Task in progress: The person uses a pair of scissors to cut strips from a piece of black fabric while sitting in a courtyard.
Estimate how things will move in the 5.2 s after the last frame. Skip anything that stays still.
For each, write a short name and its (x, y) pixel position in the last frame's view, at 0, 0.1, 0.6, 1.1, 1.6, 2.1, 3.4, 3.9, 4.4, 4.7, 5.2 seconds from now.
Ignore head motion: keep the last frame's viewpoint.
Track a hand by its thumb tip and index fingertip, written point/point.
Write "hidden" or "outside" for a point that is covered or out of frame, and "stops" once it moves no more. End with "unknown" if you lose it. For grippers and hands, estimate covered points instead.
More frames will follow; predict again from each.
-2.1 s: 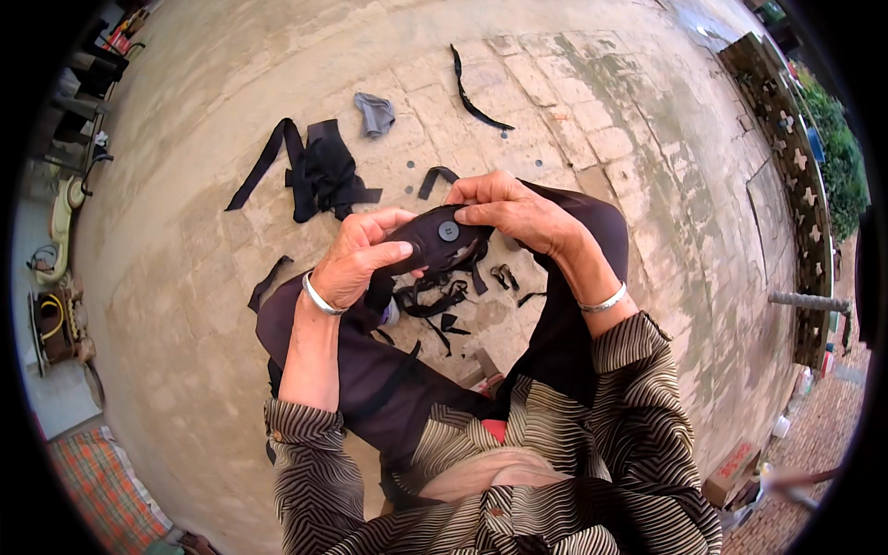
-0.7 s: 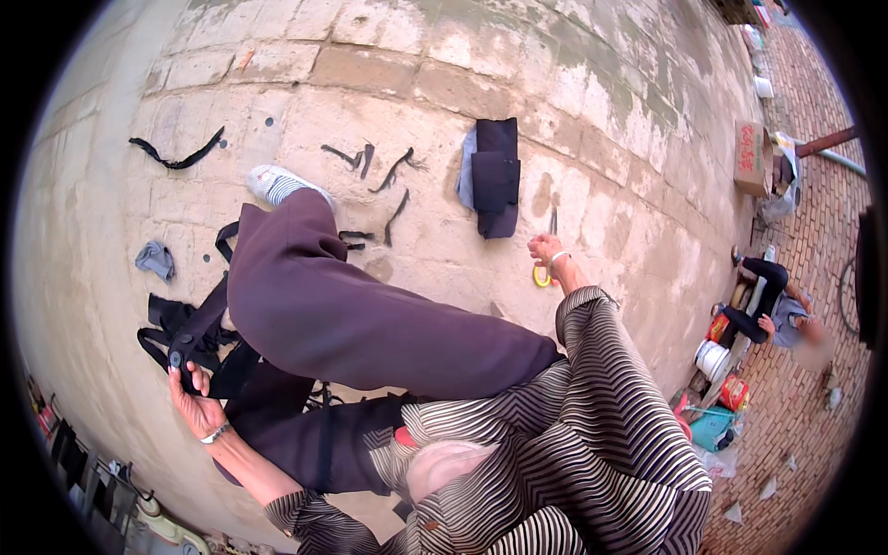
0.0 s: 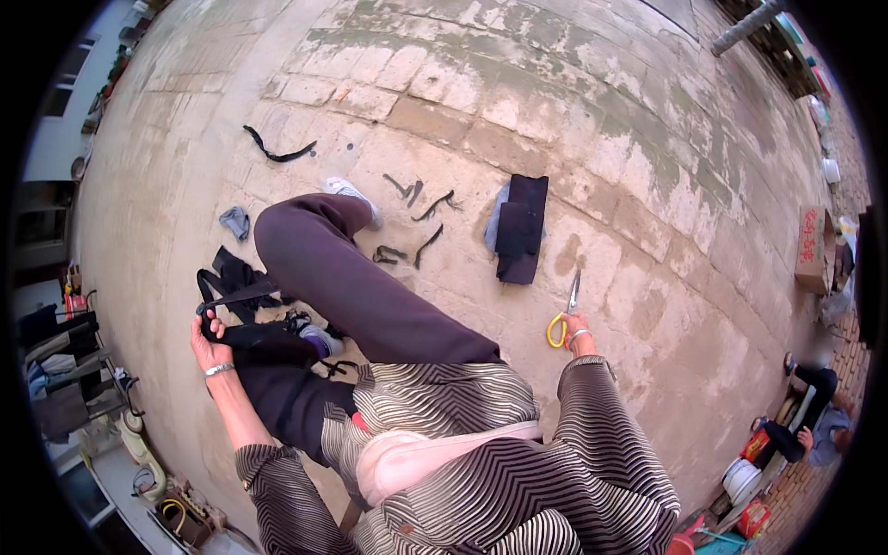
scissors with red and yellow handles: (568, 312) (562, 311) (562, 312) (557, 309) (564, 309) (555, 317) (476, 334) (232, 260) (213, 293) (219, 280) (218, 268)
long black fabric waistband strip: (236, 298) (228, 309) (234, 312) (229, 293) (236, 295) (235, 324) (223, 327) (197, 325) (206, 333) (203, 323) (198, 312)
left hand: (197, 313)/(201, 311) (197, 318)/(200, 315) (208, 302)/(214, 301) (207, 290)/(213, 288) (215, 299)/(219, 299) (218, 313)/(221, 312) (194, 324)/(195, 317) (182, 324)/(182, 321) (187, 319)/(187, 317) (191, 315)/(190, 308) (192, 307)/(191, 302)
right hand: (558, 314)/(564, 315) (557, 313)/(563, 313) (555, 319)/(560, 316) (559, 311)/(567, 314) (565, 310)/(573, 307) (559, 316)/(567, 312) (494, 328)/(484, 310) (241, 305)/(238, 259) (233, 312)/(205, 286) (235, 294)/(213, 271) (235, 286)/(212, 259)

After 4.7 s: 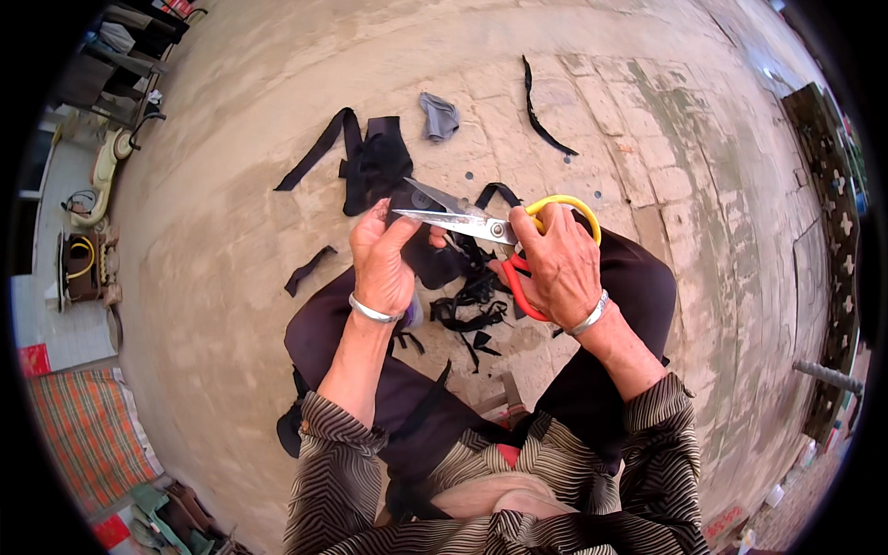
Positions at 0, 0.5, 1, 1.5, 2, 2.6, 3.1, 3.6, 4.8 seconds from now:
scissors with red and yellow handles: (505, 232) (518, 219) (515, 229) (514, 231) (516, 228) (608, 199) (556, 195) (506, 226) (568, 204)
long black fabric waistband strip: (425, 243) (436, 226) (439, 233) (430, 218) (437, 210) (444, 209) (465, 209) (444, 216) (485, 247)
left hand: (418, 214)/(420, 202) (436, 212)/(435, 201) (435, 211)/(437, 198) (442, 206)/(443, 202) (442, 201)/(443, 200) (433, 193)/(452, 196) (457, 223)/(473, 172) (433, 241)/(441, 158) (478, 287)/(506, 268)
right hand: (502, 264)/(517, 219) (512, 258)/(529, 208) (518, 265)/(529, 215) (504, 276)/(525, 224) (502, 270)/(533, 230) (585, 205)/(590, 203) (527, 233)/(533, 197) (492, 265)/(484, 223) (533, 229)/(537, 193)

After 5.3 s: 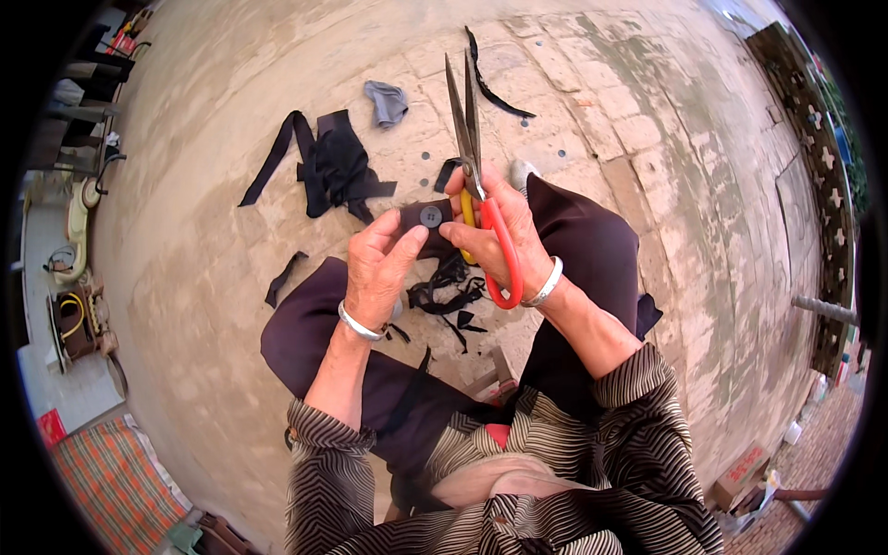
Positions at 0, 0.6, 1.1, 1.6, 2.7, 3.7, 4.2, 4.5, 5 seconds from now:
scissors with red and yellow handles: (476, 187) (455, 217) (454, 214) (470, 217) (514, 176) (420, 338) (465, 396) (474, 342) (480, 223)
long black fabric waistband strip: (427, 229) (373, 235) (386, 240) (379, 229) (454, 235) (354, 242) (348, 275) (358, 264) (380, 235)
left hand: (424, 230)/(433, 218) (357, 215)/(365, 199) (379, 215)/(380, 200) (381, 214)/(382, 203) (448, 251)/(460, 235) (331, 199)/(340, 165) (287, 192)/(296, 166) (308, 193)/(320, 170) (366, 223)/(391, 206)
right hand: (444, 230)/(452, 194) (463, 246)/(465, 206) (453, 252)/(464, 208) (459, 257)/(477, 209) (472, 205)/(486, 174) (442, 345)/(413, 326) (474, 396)/(461, 388) (478, 356)/(469, 341) (474, 252)/(486, 221)

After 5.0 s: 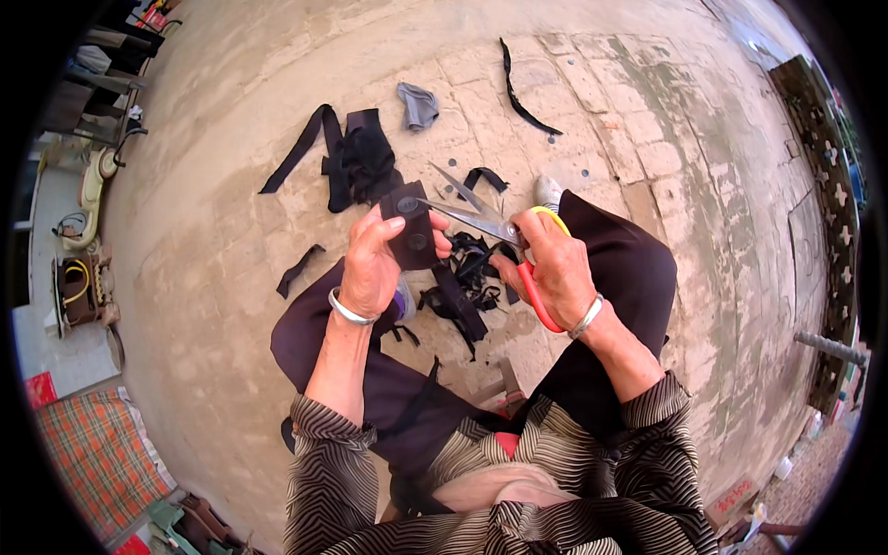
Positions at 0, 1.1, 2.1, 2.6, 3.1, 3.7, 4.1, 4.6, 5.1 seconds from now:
scissors with red and yellow handles: (511, 234) (496, 235) (532, 210) (530, 204) (494, 232) (487, 230) (520, 217) (506, 222) (481, 239)
long black fabric waistband strip: (413, 236) (434, 247) (464, 243) (464, 248) (411, 236) (420, 234) (389, 234) (439, 238) (418, 250)
left hand: (401, 222)/(427, 209) (436, 232)/(440, 223) (448, 222)/(476, 208) (460, 248)/(472, 232) (411, 217)/(417, 207) (432, 228)/(434, 210) (402, 231)/(409, 219) (427, 216)/(448, 207) (401, 205)/(396, 174)
right hand: (501, 262)/(517, 233) (496, 251)/(509, 232) (494, 231)/(509, 206) (496, 224)/(509, 205) (498, 246)/(508, 226) (491, 246)/(501, 225) (525, 239)/(534, 220) (474, 260)/(480, 234) (460, 293)/(454, 253)

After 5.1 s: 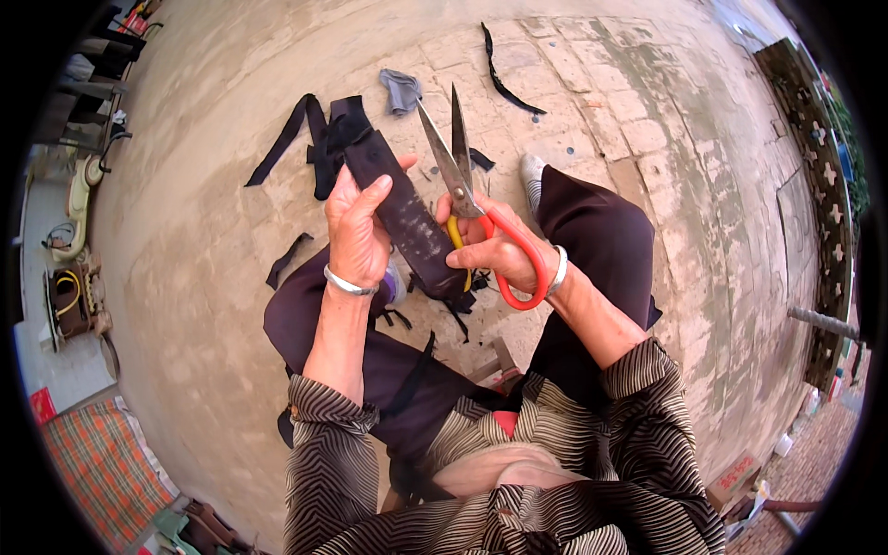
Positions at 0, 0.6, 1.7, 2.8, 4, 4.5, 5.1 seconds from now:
scissors with red and yellow handles: (469, 205) (474, 201) (512, 218) (590, 182) (792, 158) (787, 193) (790, 204)
long black fabric waistband strip: (407, 219) (395, 218) (384, 234) (387, 223) (432, 156) (458, 191) (454, 240)
left hand: (388, 175)/(383, 146) (353, 171)/(333, 143) (219, 182)/(226, 160) (174, 223)/(177, 205) (205, 205)/(209, 187) (233, 193)/(237, 177) (225, 172)/(232, 164)
right hand: (450, 260)/(442, 221) (466, 258)/(452, 219) (510, 283)/(492, 239) (580, 266)/(551, 192) (777, 164)/(770, 140) (772, 204)/(769, 185) (747, 255)/(735, 160)

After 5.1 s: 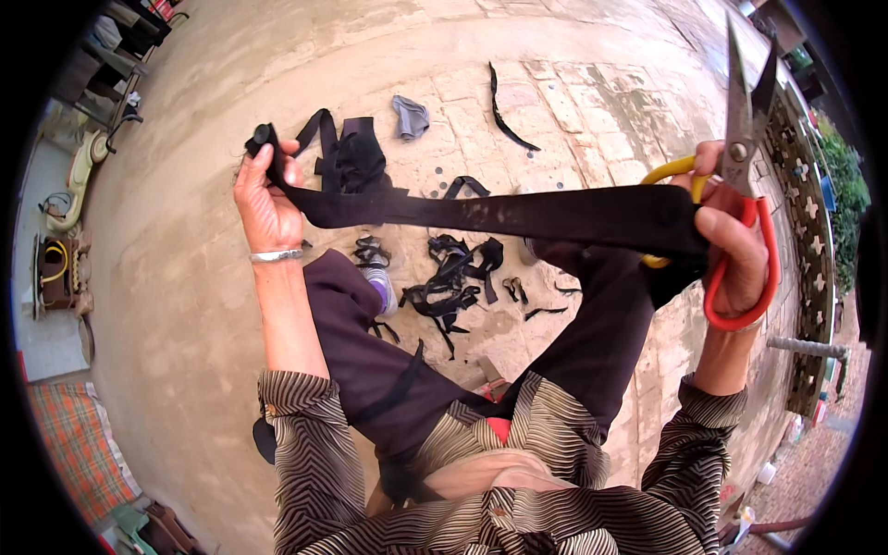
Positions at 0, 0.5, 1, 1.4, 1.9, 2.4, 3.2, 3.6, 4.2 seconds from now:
scissors with red and yellow handles: (735, 180) (508, 207) (500, 209) (501, 209) (503, 208) (503, 213) (544, 185) (490, 213) (483, 228)
long black fabric waistband strip: (479, 214) (385, 227) (432, 218) (442, 213) (444, 213) (454, 217) (441, 207) (450, 211) (417, 217)
left hand: (266, 147)/(274, 142) (385, 187)/(382, 184) (434, 188)/(434, 182) (436, 186)/(440, 178) (448, 191)/(450, 181) (457, 197)/(462, 192) (436, 177)/(436, 174) (432, 174)/(431, 172) (357, 153)/(359, 154)
right hand: (705, 220)/(692, 157) (502, 238)/(516, 205) (502, 226)/(513, 204) unknown

